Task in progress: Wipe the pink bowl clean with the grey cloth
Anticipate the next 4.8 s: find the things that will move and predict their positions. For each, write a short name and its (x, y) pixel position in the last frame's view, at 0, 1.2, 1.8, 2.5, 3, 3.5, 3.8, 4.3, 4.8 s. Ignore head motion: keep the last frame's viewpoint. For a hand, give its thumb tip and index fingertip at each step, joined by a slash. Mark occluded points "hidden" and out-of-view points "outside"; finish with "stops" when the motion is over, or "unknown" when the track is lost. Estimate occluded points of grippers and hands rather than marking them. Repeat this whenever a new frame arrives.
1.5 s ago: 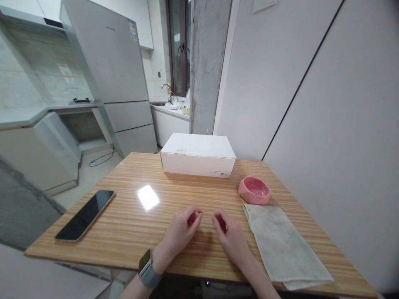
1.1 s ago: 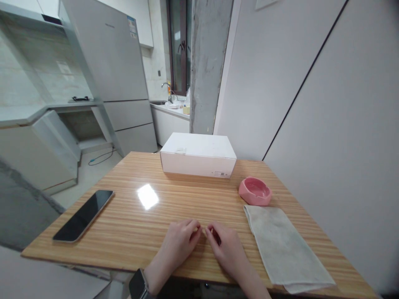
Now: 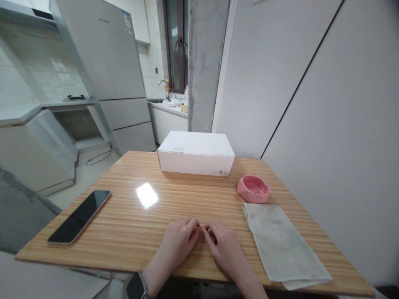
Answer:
pink bowl: (254, 189) (259, 189) (240, 183) (191, 181) (156, 179) stops
grey cloth: (282, 243) (282, 243) (282, 243) (282, 243) (278, 246) (236, 248) (161, 238) (145, 234) (143, 232)
left hand: (196, 228)/(198, 231) (277, 198)/(256, 168) (251, 186)/(232, 164) unknown
right hand: (205, 230)/(205, 237) (211, 236)/(210, 244) (210, 234)/(209, 241) (259, 215)/(259, 219) (276, 215)/(283, 220) (252, 217)/(254, 222) (240, 217)/(238, 218) (243, 221)/(241, 227) (217, 225)/(217, 236)

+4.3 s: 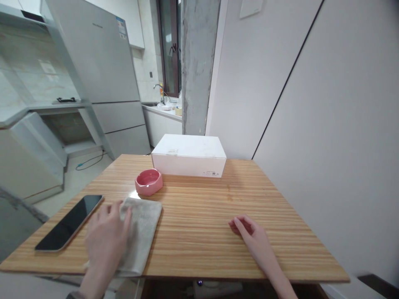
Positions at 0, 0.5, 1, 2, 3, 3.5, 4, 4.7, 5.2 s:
pink bowl: (149, 182) (149, 182) (149, 182) (149, 182) (149, 182) (152, 179) (183, 178) (192, 185) (192, 185)
grey cloth: (138, 234) (137, 230) (137, 230) (137, 230) (137, 230) (137, 230) (137, 230) (131, 228) (186, 222)
left hand: (134, 208)/(126, 204) (192, 228)/(190, 236) (192, 228)/(190, 236) (191, 228)/(190, 236) (192, 228)/(191, 237) (162, 181)/(145, 168) (191, 182)/(180, 165) (166, 217)/(159, 218) (198, 233)/(200, 238)
right hand: (233, 218)/(231, 225) (209, 224)/(210, 234) (209, 226)/(211, 237) (210, 227)/(211, 237) (210, 226)/(211, 237) (210, 225)/(211, 236) (211, 224)/(212, 236) (210, 225)/(212, 237) (216, 225)/(199, 226)

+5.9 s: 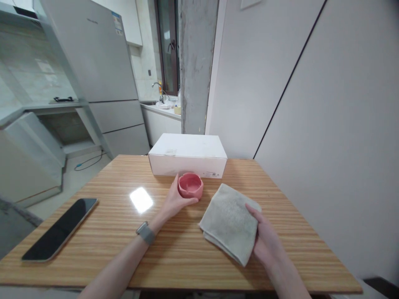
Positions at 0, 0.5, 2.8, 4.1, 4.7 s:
pink bowl: (190, 187) (196, 188) hidden (194, 196) (185, 209)
grey cloth: (229, 222) hidden (195, 195) (198, 187) (191, 199)
left hand: (196, 197)/(180, 173) (200, 194)/(190, 176) unknown

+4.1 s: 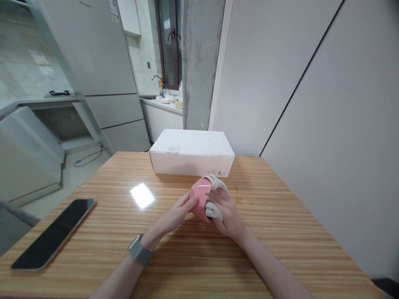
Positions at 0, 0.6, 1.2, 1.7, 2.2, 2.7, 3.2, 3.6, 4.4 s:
pink bowl: (201, 199) (191, 213) (191, 208) (204, 200) (192, 215) (198, 205) (194, 196) (188, 190) hidden
grey cloth: (216, 198) (206, 211) (207, 206) (219, 198) (208, 210) (214, 204) (210, 198) (225, 189) (217, 198)
left hand: (198, 197)/(205, 192) (193, 190)/(199, 188) (192, 184)/(204, 192) (203, 200)/(211, 194) (194, 191)/(201, 192) (196, 192)/(203, 191) (197, 192)/(196, 186) (176, 179)/(190, 179) unknown
right hand: (211, 215)/(200, 200) (204, 233)/(193, 213) (203, 223)/(193, 208) (215, 207)/(206, 209) (205, 231)/(194, 217) (211, 223)/(199, 209) (205, 213)/(198, 209) (240, 176)/(227, 176) (214, 186)/(206, 185)

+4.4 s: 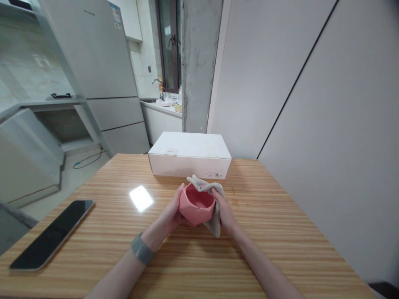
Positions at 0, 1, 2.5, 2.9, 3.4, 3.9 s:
pink bowl: hidden (203, 208) (206, 205) (204, 207) (205, 199) (209, 210)
grey cloth: (213, 199) (214, 192) (216, 189) (212, 189) (218, 187) (212, 189)
right hand: (211, 188)/(203, 186) (214, 186)/(208, 188) (221, 186)/(214, 188) (216, 187)/(210, 187) (222, 190)/(214, 186) (218, 187)/(212, 190)

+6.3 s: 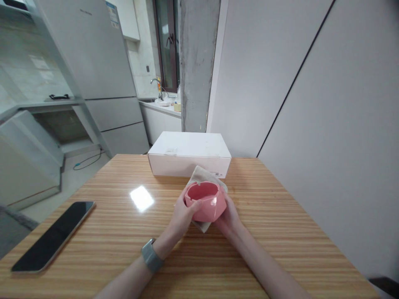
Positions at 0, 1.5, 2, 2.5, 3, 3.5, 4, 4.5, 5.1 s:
pink bowl: (205, 201) (200, 188) (209, 198) (200, 187) (194, 186) (202, 190) (246, 192) (247, 191) (248, 189)
grey cloth: (207, 179) (220, 190) (226, 180) (207, 213) (272, 203) (276, 242) stops
left hand: (204, 201)/(200, 187) (207, 205)/(188, 181) (210, 215)/(197, 190) (207, 205)/(188, 179) (198, 196)/(183, 182) (205, 199)/(190, 185) (254, 206)/(238, 182) unknown
right hand: (218, 184)/(206, 187) (224, 184)/(214, 178) (230, 183)/(219, 179) (215, 187)/(202, 185) (298, 194)/(284, 188) (248, 259)/(245, 229) (258, 268)/(248, 236) (260, 255)/(249, 233) (204, 238)/(204, 249)

